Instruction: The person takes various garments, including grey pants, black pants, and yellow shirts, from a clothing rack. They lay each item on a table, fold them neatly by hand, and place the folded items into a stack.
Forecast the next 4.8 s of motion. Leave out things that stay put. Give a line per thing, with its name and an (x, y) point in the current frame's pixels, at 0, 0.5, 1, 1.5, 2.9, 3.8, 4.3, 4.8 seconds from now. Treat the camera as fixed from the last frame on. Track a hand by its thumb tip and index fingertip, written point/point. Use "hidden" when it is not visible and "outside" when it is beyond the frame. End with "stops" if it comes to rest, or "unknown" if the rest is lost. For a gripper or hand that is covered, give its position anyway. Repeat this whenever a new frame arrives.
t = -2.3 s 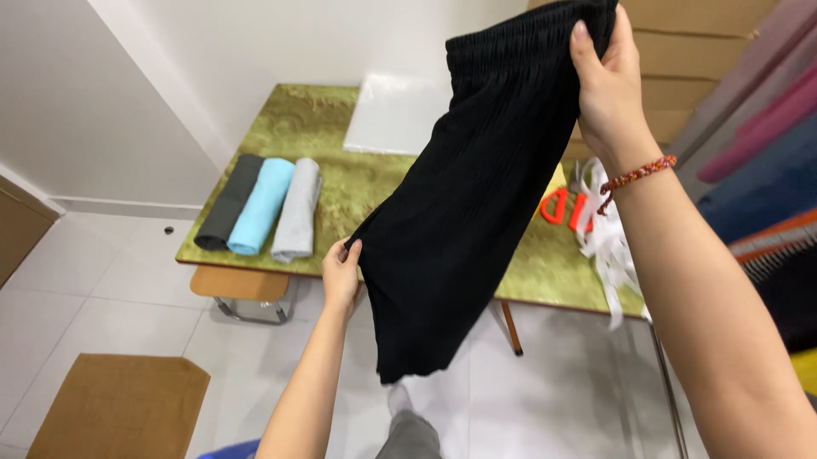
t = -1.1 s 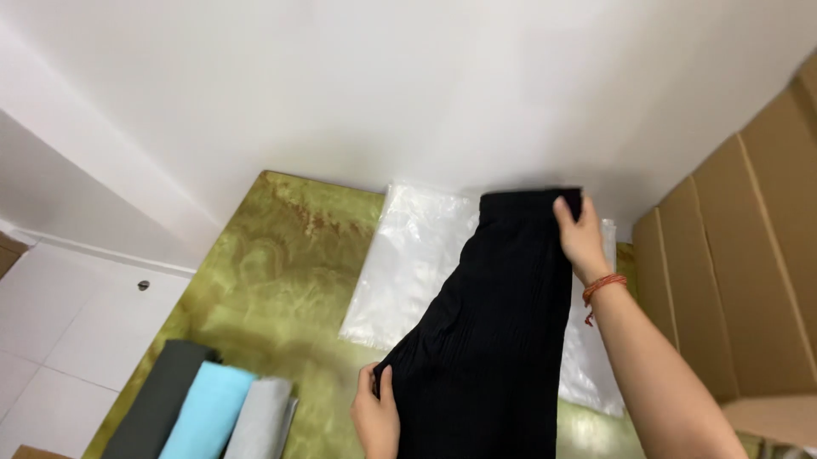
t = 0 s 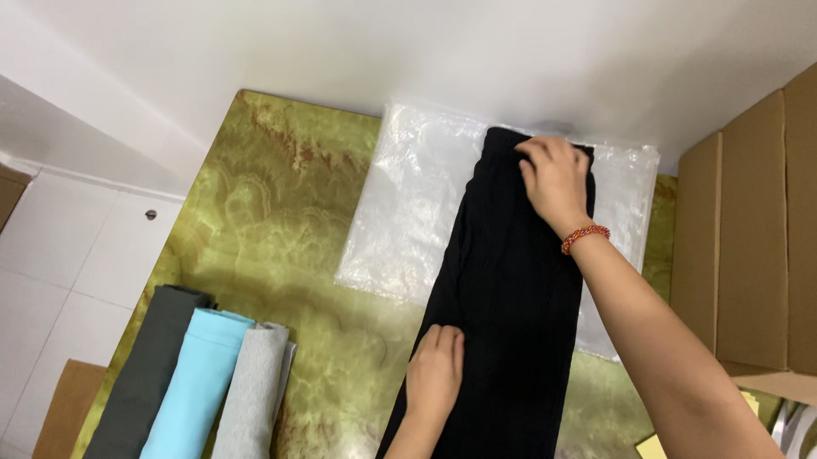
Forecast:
black pants: (508, 312) (511, 302) (504, 324) (498, 351) (486, 417) outside outside outside
left hand: (458, 339)/(457, 338) (457, 335)/(451, 332) (458, 333)/(453, 328) (459, 335)/(456, 322) (445, 328)/(431, 315) (433, 421)/(447, 397) (417, 415)/(439, 343) (423, 391)/(450, 351)
right hand: (519, 169)/(517, 148) (531, 178)/(536, 149) (525, 196)/(533, 174) (517, 252)/(514, 235) (522, 340)/(531, 305) (525, 422)/(536, 380) (524, 427)/(541, 395) (545, 416)/(552, 391)

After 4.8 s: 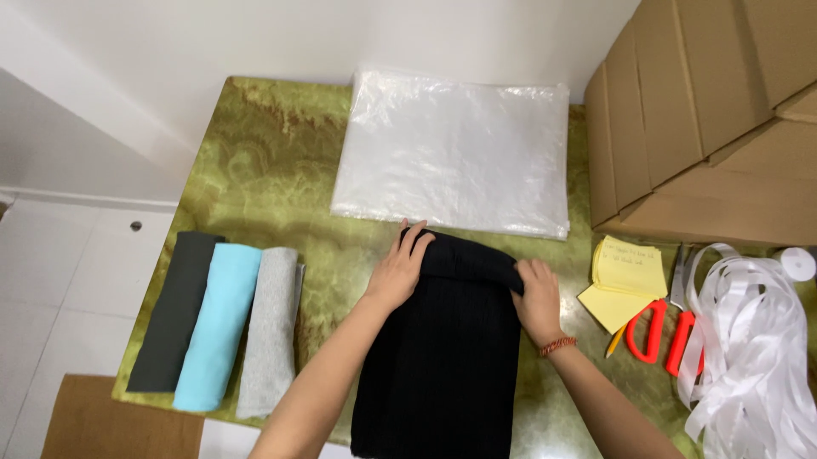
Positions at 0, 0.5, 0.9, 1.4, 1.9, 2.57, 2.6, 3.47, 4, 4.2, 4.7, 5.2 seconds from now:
black pants: (444, 342) (437, 366) (429, 380) (435, 399) (433, 396) (436, 372) (435, 373) (436, 362) (435, 392) (434, 385) (430, 390) (428, 400)
left hand: (413, 277)/(429, 238) (404, 313)/(407, 307) (412, 326)/(413, 296) (407, 376)/(408, 347) (402, 373)/(395, 306) (402, 337)/(406, 299) (404, 341)/(406, 305) (384, 362)/(366, 334) (356, 367)/(360, 359) (380, 368)/(371, 359) (354, 395)/(363, 389) outside/(388, 385)
right hand: (512, 297)/(514, 274) (499, 301)/(507, 272) (478, 340)/(482, 312) (483, 385)/(481, 372) (474, 374)/(481, 325) (494, 352)/(488, 325) (492, 359)/(488, 332) (478, 360)/(489, 316) (476, 410)/(475, 391) (471, 383)/(479, 335) (467, 383)/(453, 354) (471, 403)/(446, 378)

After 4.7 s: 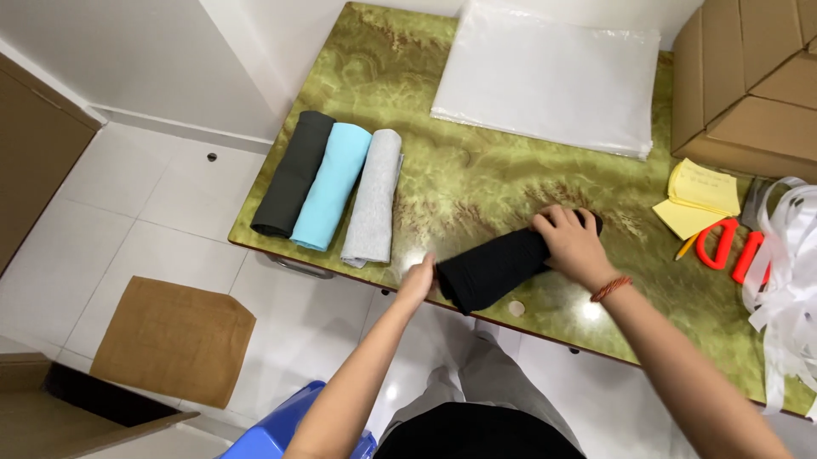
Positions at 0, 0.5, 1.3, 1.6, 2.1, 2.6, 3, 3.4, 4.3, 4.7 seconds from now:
black pants: (508, 263) (514, 257) (400, 176) (323, 149) (307, 154) (299, 156) (305, 147) stops
left hand: (442, 254)/(442, 264) (509, 292)/(481, 238) (383, 209)/(363, 175) (312, 178)/(296, 152) (287, 173)/(277, 141) (267, 136)/(276, 140) (312, 140)/(304, 120) (485, 231)/(499, 196) outside unknown
right hand: (542, 262)/(534, 233) (548, 273)/(530, 245) (414, 235)/(414, 224) (391, 225)/(401, 216) (383, 206)/(397, 191) (376, 198)/(396, 184) (398, 210)/(422, 198) (571, 269)/(614, 268) unknown

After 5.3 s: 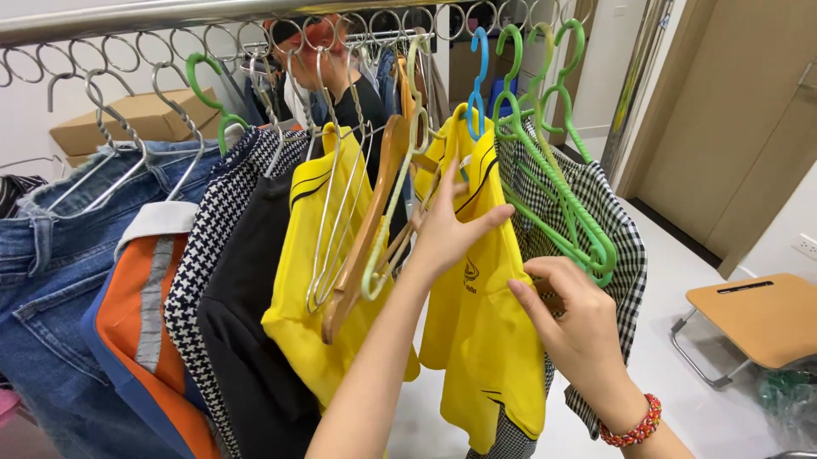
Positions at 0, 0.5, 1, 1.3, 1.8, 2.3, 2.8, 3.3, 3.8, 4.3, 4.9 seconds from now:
yellow polo shirt with black trim: (483, 287) (478, 313) (499, 324) (506, 346) (579, 397) outside outside outside outside hidden hidden
blue plastic hanger: (476, 102) (476, 102) (480, 171) (459, 170) (495, 148) (533, 196) hidden hidden hidden hidden hidden
left hand: (507, 207)/(461, 164) (503, 279)/(469, 260) (489, 309)/(490, 278) (499, 275)/(486, 259) (550, 257)/(535, 213) (582, 457)/(549, 415) outside outside unknown
right hand: (514, 286)/(523, 274) (490, 289)/(499, 295) (505, 317)/(509, 307) (520, 300)/(512, 280) (561, 280)/(546, 283) (569, 395)/(574, 395) outside outside unknown

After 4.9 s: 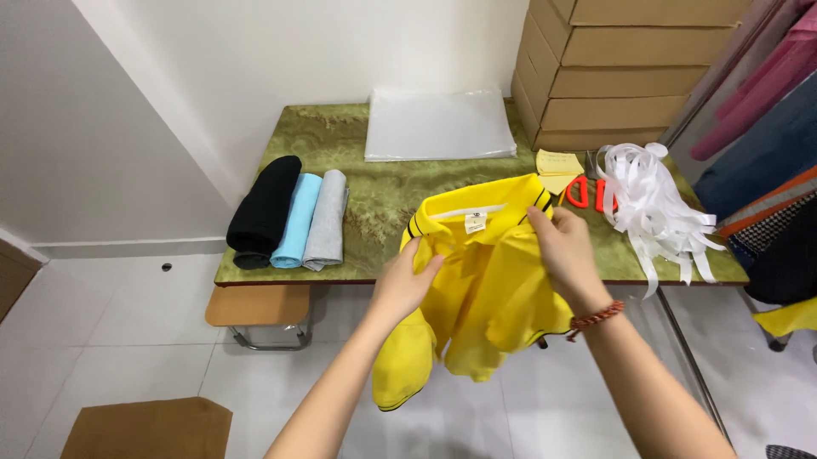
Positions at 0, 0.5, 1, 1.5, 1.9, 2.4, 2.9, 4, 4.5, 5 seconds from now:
yellow polo shirt with black trim: (475, 280) (448, 310) (476, 305) (476, 332) (479, 324) (494, 289) (533, 263) (477, 176) (465, 163) (452, 173)
left hand: (448, 257)/(426, 240) (455, 243)/(440, 240) (485, 266)/(471, 246) (491, 284)/(483, 297) (504, 311)/(493, 280) (478, 303)/(472, 275) (415, 283)/(415, 279) (362, 187)/(349, 166) (375, 154)/(363, 143) (384, 167)/(386, 165)
right hand: (534, 216)/(532, 226) (456, 247)/(461, 256) (471, 279)/(478, 278) (499, 286)/(486, 263) (496, 275)/(505, 260) (525, 234)/(529, 219) (591, 195)/(603, 182) (534, 84)/(548, 71) (484, 92)/(490, 83) (464, 124)/(470, 123)

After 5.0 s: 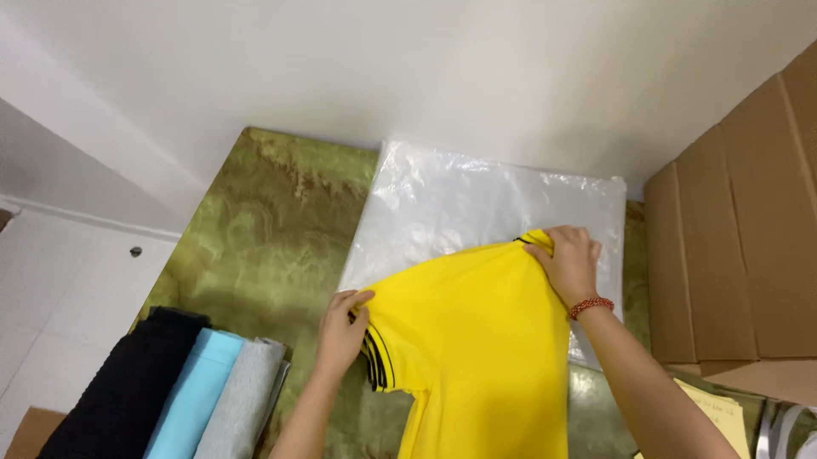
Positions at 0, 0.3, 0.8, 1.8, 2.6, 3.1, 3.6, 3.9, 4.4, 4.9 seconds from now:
yellow polo shirt with black trim: (479, 351) (468, 370) (483, 393) (489, 378) (485, 413) (482, 420) outside outside outside outside
left hand: (364, 309)/(371, 296) (389, 333)/(358, 301) (415, 364)/(434, 319) (453, 299)/(440, 283) (429, 315)/(442, 303) (446, 325)/(449, 293) (441, 377)/(450, 374) (437, 431)/(443, 411) (432, 411)/(441, 361) outside/(435, 452)
right hand: (526, 246)/(538, 240) (472, 329)/(480, 298) (483, 358)/(486, 323) (541, 286)/(562, 275) (577, 344)/(567, 342) (531, 369)/(537, 305) (546, 397)/(542, 388) (535, 446)/(538, 419) (524, 440)/(526, 389) outside

